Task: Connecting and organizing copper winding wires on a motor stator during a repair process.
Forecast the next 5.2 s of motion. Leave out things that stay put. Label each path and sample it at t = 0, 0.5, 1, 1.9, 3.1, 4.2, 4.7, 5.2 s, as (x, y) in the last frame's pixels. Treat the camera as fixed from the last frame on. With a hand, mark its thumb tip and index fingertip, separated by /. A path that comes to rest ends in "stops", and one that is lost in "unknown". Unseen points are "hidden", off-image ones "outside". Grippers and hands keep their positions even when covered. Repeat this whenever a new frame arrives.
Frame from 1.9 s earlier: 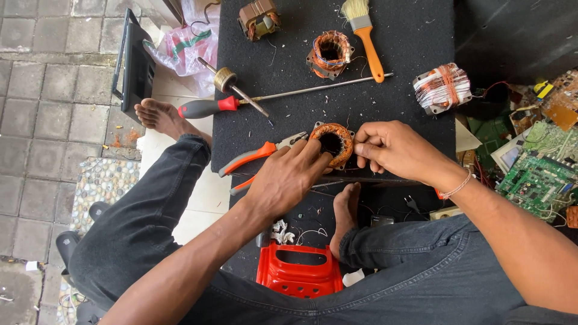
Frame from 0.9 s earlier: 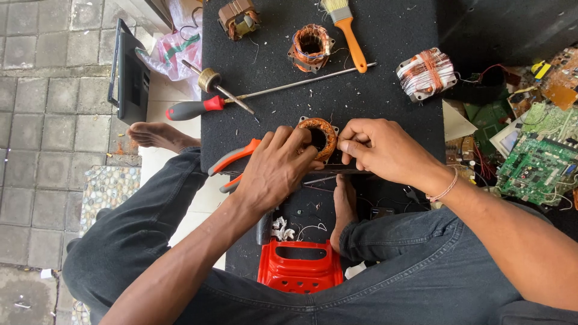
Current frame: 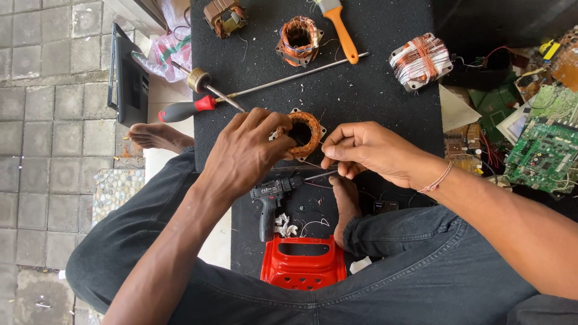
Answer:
copper-wound motor stator: (299, 134) (300, 134) (299, 133) (300, 132) (290, 119) stops
orange and grey pliers: (220, 157) (220, 157) (220, 157) (220, 157) (240, 184) (240, 146) stops
left hand: (293, 154)/(278, 151) (311, 158)/(288, 150) (317, 144)/(305, 142) (308, 155)/(299, 149) (281, 135)/(283, 134) (276, 147)/(281, 149) (274, 155)/(283, 150) (276, 147)/(282, 146)
right hand: (326, 153)/(323, 153) (329, 150)/(326, 148) (325, 148)/(323, 146) (328, 147)/(323, 147) (324, 136)/(321, 133) (325, 128)/(321, 124) (323, 133)/(320, 128) (314, 141)/(313, 139)

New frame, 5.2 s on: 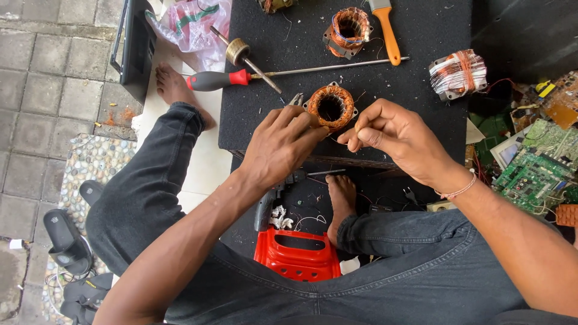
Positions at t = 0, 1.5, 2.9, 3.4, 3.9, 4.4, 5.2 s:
left hand: (319, 133)/(323, 133) (322, 156)/(321, 144) (322, 153)/(321, 143) (323, 153)/(321, 143) (324, 150)/(323, 143) (323, 156)/(320, 151) (323, 146)/(311, 150)
right hand: (359, 132)/(358, 130) (335, 140)/(341, 135) (332, 138)/(338, 131) (331, 134)/(339, 129) (334, 132)/(341, 126) (332, 130)/(339, 126) (340, 138)/(333, 129)

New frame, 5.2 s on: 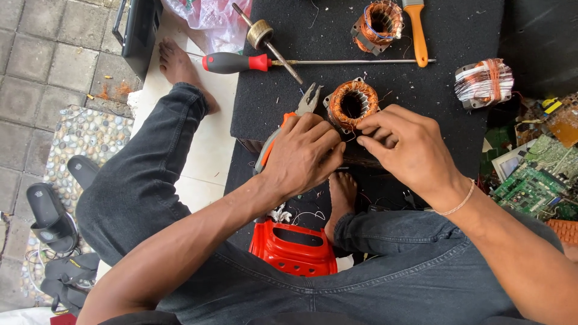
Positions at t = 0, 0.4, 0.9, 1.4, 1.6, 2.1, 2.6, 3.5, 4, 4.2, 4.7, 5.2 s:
left hand: (346, 144)/(331, 147) (346, 142)/(333, 146) (348, 143)/(334, 148) (347, 138)/(345, 133) (346, 136)/(346, 130) (345, 132)/(341, 129) (346, 132)/(339, 130) (347, 137)/(345, 133) (345, 135)/(342, 131) (344, 136)/(342, 132) (343, 140)/(343, 138) (350, 143)/(347, 144)
right hand: (363, 138)/(358, 128) (357, 131)/(351, 133) (352, 132)/(353, 135) (354, 133)/(352, 132) (359, 130)/(357, 123) (355, 131)/(357, 119) (354, 129)/(357, 125) (357, 132)/(354, 120) (357, 133)/(354, 121) (357, 131)/(352, 127) (356, 132)/(354, 133) (364, 137)/(370, 149)

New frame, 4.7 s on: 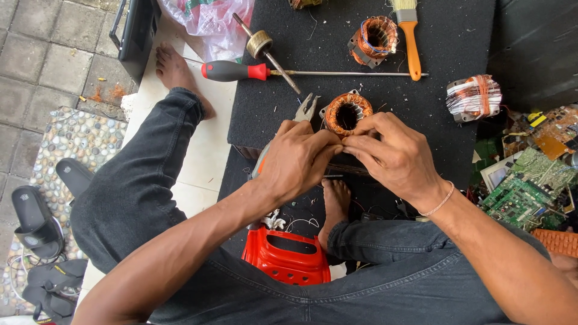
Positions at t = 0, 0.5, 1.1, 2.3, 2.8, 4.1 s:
left hand: (335, 149)/(335, 147) (341, 152)/(339, 153) (343, 152)/(342, 151) (342, 152)/(342, 151) (345, 158)/(342, 156) (327, 149)/(322, 155)
right hand: (348, 142)/(346, 142) (355, 146)/(361, 158) (355, 150)/(354, 151) (357, 147)/(357, 150) (358, 149)/(363, 160) (353, 141)/(356, 137)

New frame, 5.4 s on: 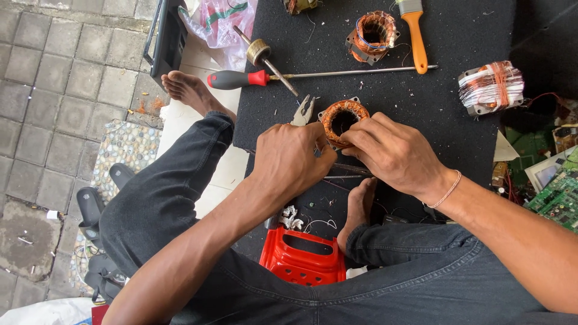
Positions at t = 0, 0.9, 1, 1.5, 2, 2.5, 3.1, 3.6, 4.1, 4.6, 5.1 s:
left hand: (324, 148)/(318, 149) (325, 144)/(320, 149) (327, 146)/(320, 147) (327, 145)/(321, 147) (327, 144)/(318, 145) (330, 145)/(320, 146) (331, 150)/(324, 147) (334, 147)/(323, 149) (336, 145)/(326, 146) (334, 144)/(330, 149) (334, 145)/(324, 147)
right hand: (342, 144)/(343, 138) (340, 148)/(341, 135) (341, 148)/(342, 135) (351, 129)/(348, 133) (356, 118)/(348, 131) (354, 120)/(348, 131) (355, 120)/(345, 127) (352, 122)/(344, 128) (355, 120)/(351, 129) (358, 123)/(350, 131) (356, 124)/(346, 128)

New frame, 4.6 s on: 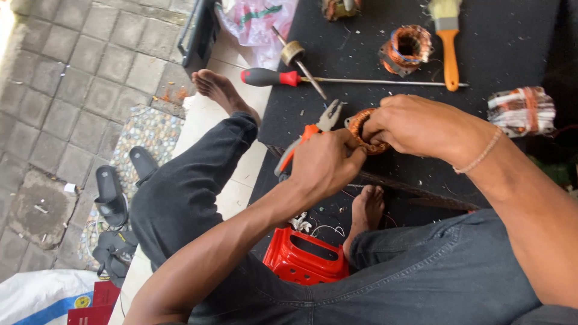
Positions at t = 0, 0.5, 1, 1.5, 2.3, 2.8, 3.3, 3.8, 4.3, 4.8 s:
left hand: (358, 152)/(352, 156) (358, 153)/(346, 154) (350, 153)/(341, 154) (358, 154)/(348, 154) (359, 152)/(353, 153) (356, 149)/(352, 150) (356, 158)/(351, 156) (349, 150)/(349, 142) (352, 146)/(348, 127) (352, 151)/(347, 130)
right hand: (383, 134)/(374, 142) (380, 135)/(370, 138) (378, 137)/(376, 135) (370, 137)/(364, 137) (370, 135)/(363, 135) (368, 135)/(363, 136) (370, 136)/(367, 137) (375, 134)/(372, 137) (376, 134)/(378, 135) (371, 125)/(381, 133)

